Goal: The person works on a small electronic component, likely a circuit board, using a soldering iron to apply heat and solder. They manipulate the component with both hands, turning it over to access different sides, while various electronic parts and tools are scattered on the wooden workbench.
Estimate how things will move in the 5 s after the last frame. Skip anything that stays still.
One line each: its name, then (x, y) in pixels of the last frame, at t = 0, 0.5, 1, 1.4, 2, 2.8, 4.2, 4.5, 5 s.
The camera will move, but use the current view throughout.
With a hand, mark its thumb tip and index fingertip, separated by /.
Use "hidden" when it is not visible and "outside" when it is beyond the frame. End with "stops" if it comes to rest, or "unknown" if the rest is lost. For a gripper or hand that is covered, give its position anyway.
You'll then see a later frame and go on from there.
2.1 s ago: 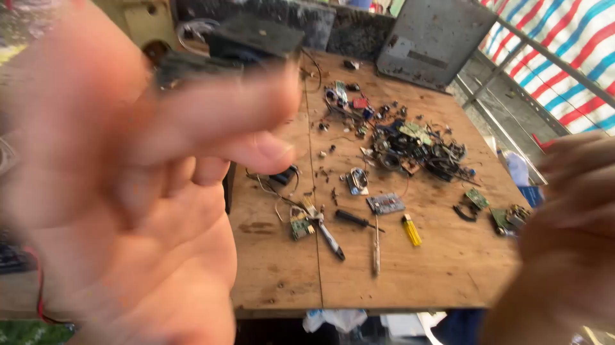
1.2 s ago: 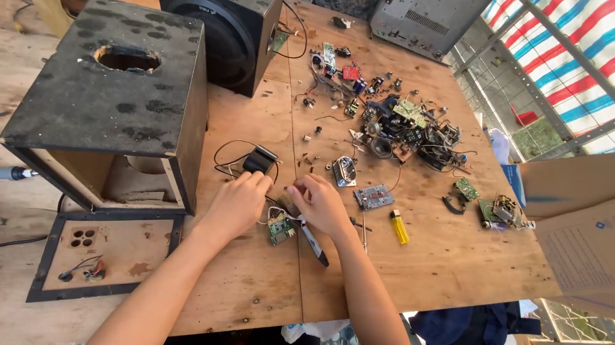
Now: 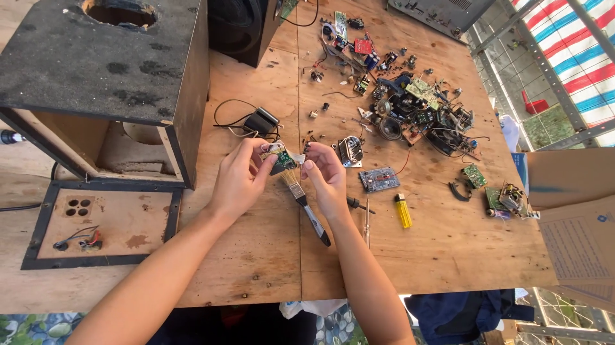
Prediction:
small green circuit board with ribbon cable and button strip: (284, 159) (281, 156) (278, 155) (280, 156) (281, 162) (285, 161) (297, 164) (300, 167) (286, 174)
left hand: (275, 155)/(268, 145) (269, 151)/(264, 143) (267, 149)/(264, 142) (268, 150)/(265, 143) (272, 154)/(271, 147) (274, 156)/(275, 149) (286, 167)/(288, 160) (286, 168)/(282, 158) (285, 174)/(289, 165)
right hand: (308, 161)/(309, 145) (300, 161)/(303, 150) (297, 173)/(293, 156) (301, 168)/(297, 162) (309, 161)/(306, 173) (315, 160)/(303, 166) (311, 157)/(351, 136) (310, 159)/(348, 136) (291, 174)/(313, 141)

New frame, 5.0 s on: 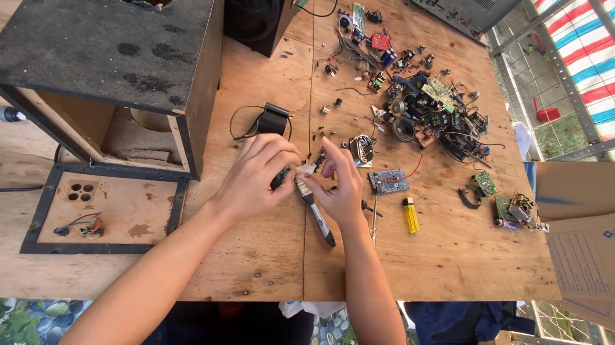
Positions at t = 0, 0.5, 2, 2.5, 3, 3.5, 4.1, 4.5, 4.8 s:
small green circuit board with ribbon cable and button strip: (296, 172) (301, 174) (292, 171) (300, 173) (304, 163) (298, 159) (288, 143) (289, 146) (293, 152)
left hand: (296, 173)/(300, 164) (297, 171)/(291, 177) (291, 175)/(298, 160) (293, 171)/(298, 170) (299, 177)/(301, 181) (297, 175)/(290, 180) (288, 160)/(286, 164) stops
right hand: (301, 172)/(327, 140) (297, 187)/(316, 153) (298, 182)/(303, 165) (303, 173)/(307, 170) (308, 171)/(307, 154) (301, 170)/(305, 163) (288, 170)/(296, 153) (289, 169)/(297, 147) (293, 172)/(295, 147)

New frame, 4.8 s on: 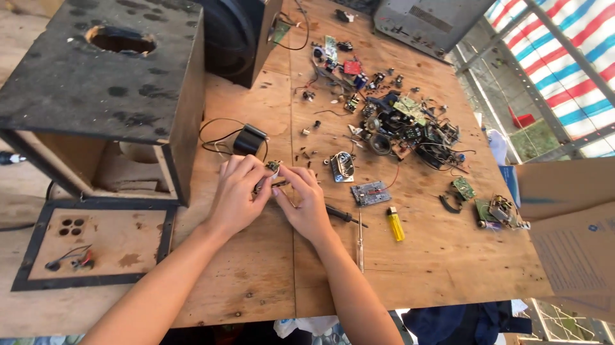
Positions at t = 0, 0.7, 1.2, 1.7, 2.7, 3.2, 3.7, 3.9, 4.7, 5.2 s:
small green circuit board with ribbon cable and button strip: (273, 171) (283, 183) (274, 175) (278, 175) (282, 186) (283, 187) (280, 184) (279, 182) (272, 188) (268, 186)
left hand: (270, 181)/(271, 181) (276, 181)/(276, 182) (280, 184)/(272, 180) (275, 180)/(276, 180) (274, 188)/(269, 193) (275, 189)/(268, 192) (271, 184)/(266, 187) (269, 182)/(267, 187) (273, 178)/(271, 168) (266, 172)/(268, 166)
right hand: (275, 189)/(274, 165) (282, 189)/(293, 176) (282, 184)/(287, 169) (291, 181)/(290, 175) (284, 197)/(279, 183) (280, 201)/(284, 186) (277, 194)/(285, 184) (277, 191)/(284, 182) (289, 183)/(287, 177) (278, 187)/(288, 169)

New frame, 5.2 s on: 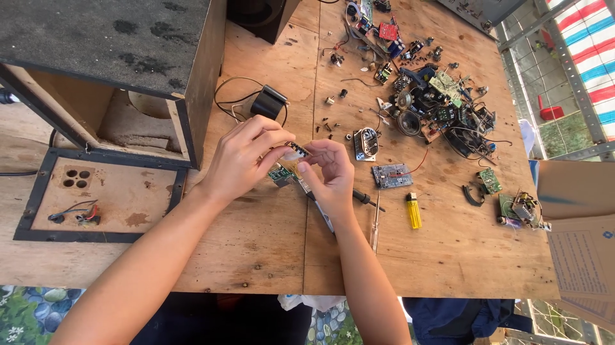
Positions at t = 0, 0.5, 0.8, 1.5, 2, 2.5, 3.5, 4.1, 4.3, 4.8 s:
left hand: (290, 145)/(293, 138) (294, 146)/(295, 139) (296, 150)/(293, 143) (295, 147)/(294, 141) (298, 150)/(297, 143) (298, 151)/(296, 146) (296, 153)/(291, 150) (297, 157)/(291, 151) (299, 163)/(289, 156) (297, 165)/(286, 160)
right hand: (300, 162)/(313, 143) (307, 153)/(318, 147) (302, 155)/(315, 150) (308, 155)/(317, 151) (307, 155)/(318, 154) (309, 157)/(318, 155) (307, 157)/(316, 156) (307, 158)/(317, 156) (307, 162)/(316, 159) (303, 166)/(314, 160)

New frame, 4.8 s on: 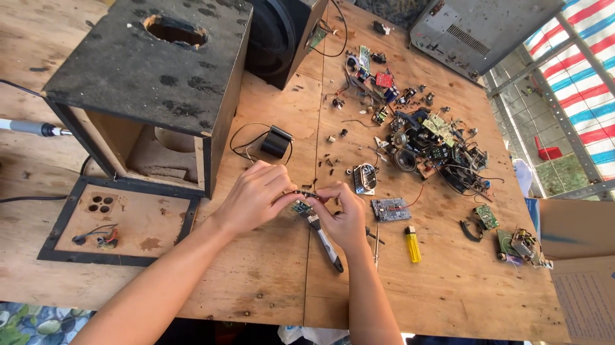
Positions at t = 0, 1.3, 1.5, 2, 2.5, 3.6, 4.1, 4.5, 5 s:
left hand: (302, 196)/(293, 191) (298, 193)/(291, 187) (301, 195)/(292, 188) (302, 194)/(293, 188) (299, 195)/(290, 189) (300, 193)/(290, 187) (298, 190)/(295, 181) (300, 192)/(293, 188) (299, 189)/(297, 180)

